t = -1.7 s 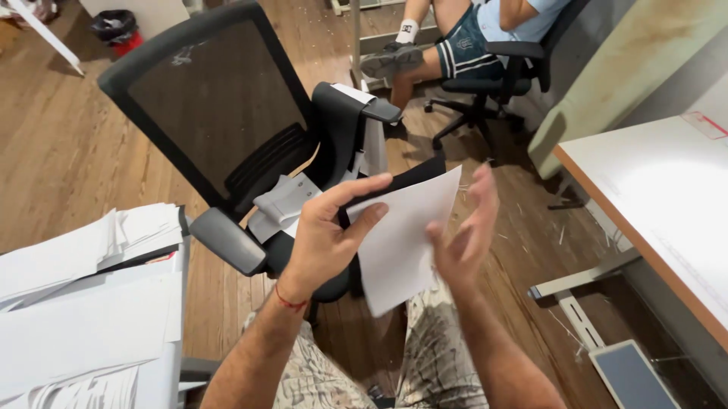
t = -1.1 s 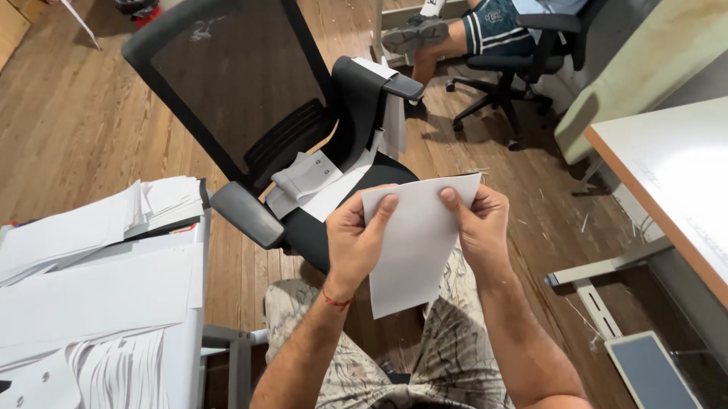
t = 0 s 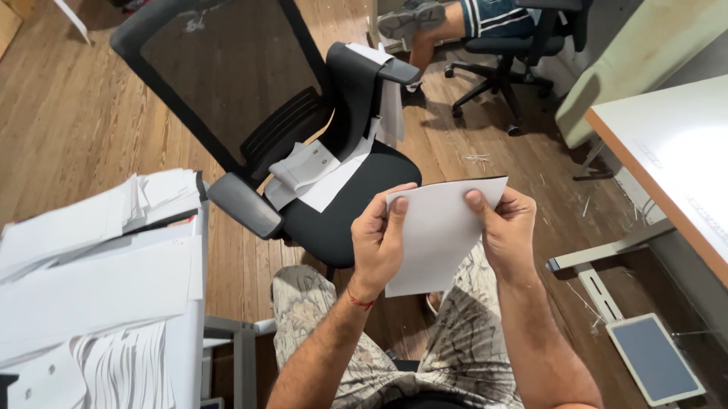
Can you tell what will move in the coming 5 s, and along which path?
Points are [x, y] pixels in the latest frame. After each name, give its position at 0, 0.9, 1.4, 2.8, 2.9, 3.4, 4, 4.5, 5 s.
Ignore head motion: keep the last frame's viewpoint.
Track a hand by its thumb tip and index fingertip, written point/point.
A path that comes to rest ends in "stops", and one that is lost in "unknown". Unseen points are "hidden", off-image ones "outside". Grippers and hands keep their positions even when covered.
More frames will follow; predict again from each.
white rectangular panel with black fabric backing: [437, 233] [593, 322] [613, 286] [665, 181] [651, 176] [667, 153] [668, 154] [659, 159] [668, 158]
left hand: [399, 201]/[410, 186] [543, 293]/[548, 294] [592, 252]/[586, 239] [696, 172]/[683, 170] [674, 163]/[663, 163] [688, 137]/[676, 140] [686, 137]/[675, 141] [677, 141]/[664, 147] [687, 145]/[674, 148]
right hand: [469, 191]/[474, 199] [688, 319]/[665, 327] outside outside outside [692, 207]/outside outside outside outside

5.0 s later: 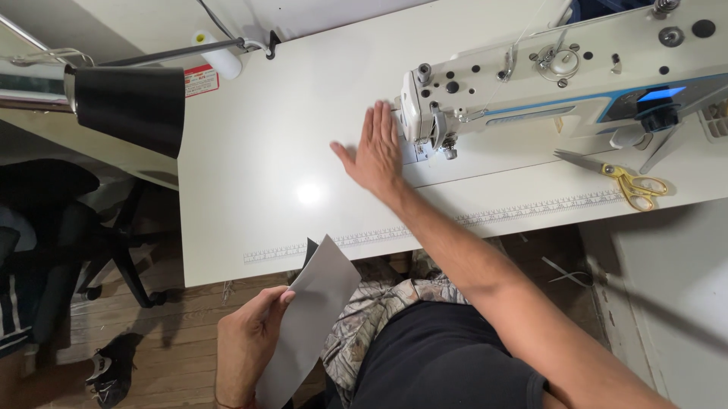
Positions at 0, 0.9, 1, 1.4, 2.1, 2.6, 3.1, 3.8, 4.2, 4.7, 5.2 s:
white rectangular panel with black fabric backing: [305, 322] [373, 245] [383, 240] [358, 245] [347, 218] [344, 209] [344, 206] [347, 206] [345, 211] [343, 213] [344, 220]
left hand: [290, 298]/[290, 298] [376, 206]/[363, 210] [365, 220]/[351, 220] [326, 222]/[316, 227] [318, 200]/[310, 200] [315, 189]/[307, 190] [315, 188]/[308, 188] [316, 186]/[301, 181] [381, 188]/[365, 155] [442, 224]/[425, 176] [444, 227]/[427, 176]
right hand: [334, 145]/[371, 109] [429, 210]/[430, 211] [442, 206]/[442, 205] [437, 207]/[438, 196] [435, 191]/[436, 180] [430, 183]/[431, 171] [430, 182]/[432, 170] [429, 181]/[430, 170] [452, 186]/[449, 175] [448, 208]/[449, 195] [457, 199]/[466, 186]

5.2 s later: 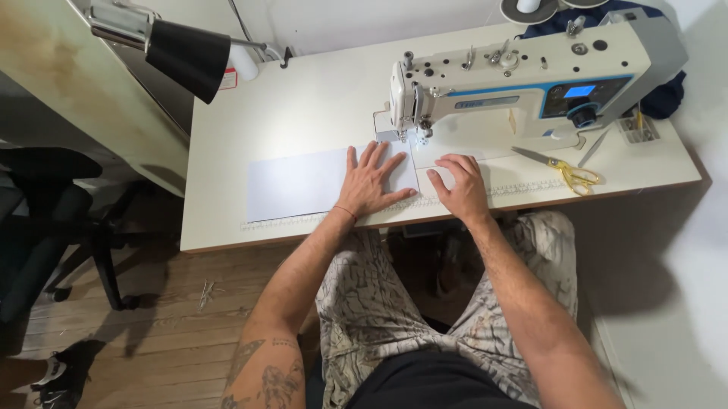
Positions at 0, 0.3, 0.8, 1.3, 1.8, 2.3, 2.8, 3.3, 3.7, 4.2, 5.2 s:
white rectangular panel with black fabric backing: [331, 181] [329, 180] [331, 176] [333, 173] [333, 175] [333, 172] [333, 171] [334, 171] [333, 167] [333, 162] [332, 151]
left hand: [416, 190]/[403, 153] [415, 190]/[403, 153] [414, 188]/[404, 151] [412, 190]/[405, 149] [413, 189]/[405, 149] [412, 188]/[404, 147] [412, 188]/[404, 148] [412, 186]/[404, 146] [412, 182]/[402, 143] [412, 176]/[399, 134] [409, 164]/[396, 126]
right hand: [428, 172]/[436, 163] [438, 176]/[446, 165] [511, 157]/[538, 134] [524, 147]/[542, 133] [527, 153]/[532, 147] [525, 154]/[532, 152] [527, 155]/[531, 160] [521, 154]/[530, 152] stops

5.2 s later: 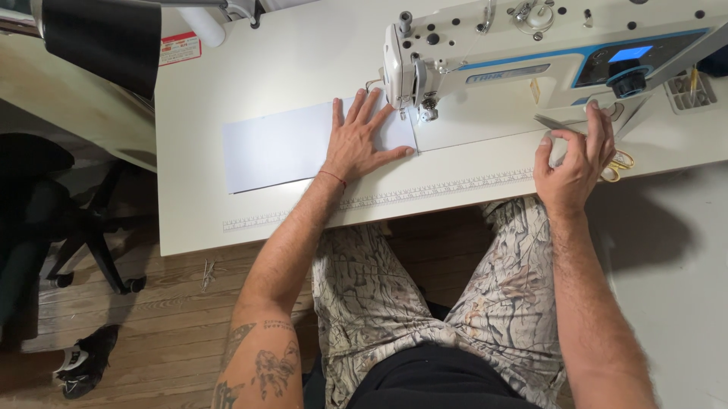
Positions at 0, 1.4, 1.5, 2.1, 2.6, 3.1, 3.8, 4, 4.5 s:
white rectangular panel with black fabric backing: [318, 141] [318, 123] [317, 123] [315, 119] [314, 112] [314, 106] [313, 105] [311, 108] [303, 118]
left hand: [410, 152]/[393, 104] [406, 134]/[388, 88] [405, 133]/[389, 86] [393, 111]/[387, 81] [395, 110]/[386, 70] [394, 107]/[384, 66] [396, 105]/[384, 64] [396, 103]/[383, 62] [383, 87]/[363, 54]

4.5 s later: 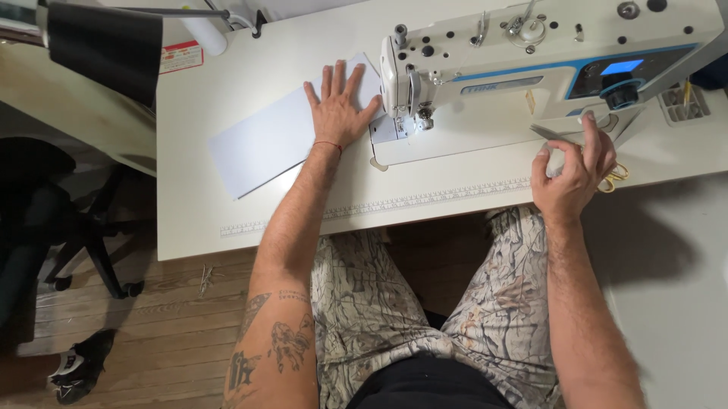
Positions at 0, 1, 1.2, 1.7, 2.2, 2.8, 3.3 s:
white rectangular panel with black fabric backing: [301, 127] [290, 165] [294, 175] [299, 178] [285, 183] [267, 192] [282, 194]
yellow-handled scissors: [589, 158] [589, 158] [589, 158] [590, 161] [580, 156] [563, 170] [499, 210]
left hand: [380, 98]/[361, 66] [361, 108]/[332, 86] [361, 108]/[331, 89] [362, 113]/[330, 94] [344, 116]/[313, 101] [299, 118]/[256, 115] [278, 126]/[241, 135]
right hand: [549, 150]/[550, 148] [536, 150]/[549, 146] [542, 154]/[550, 152] [602, 175]/[609, 173] [592, 184]/[599, 174] [567, 201]/[579, 189] [492, 230]/[492, 241]

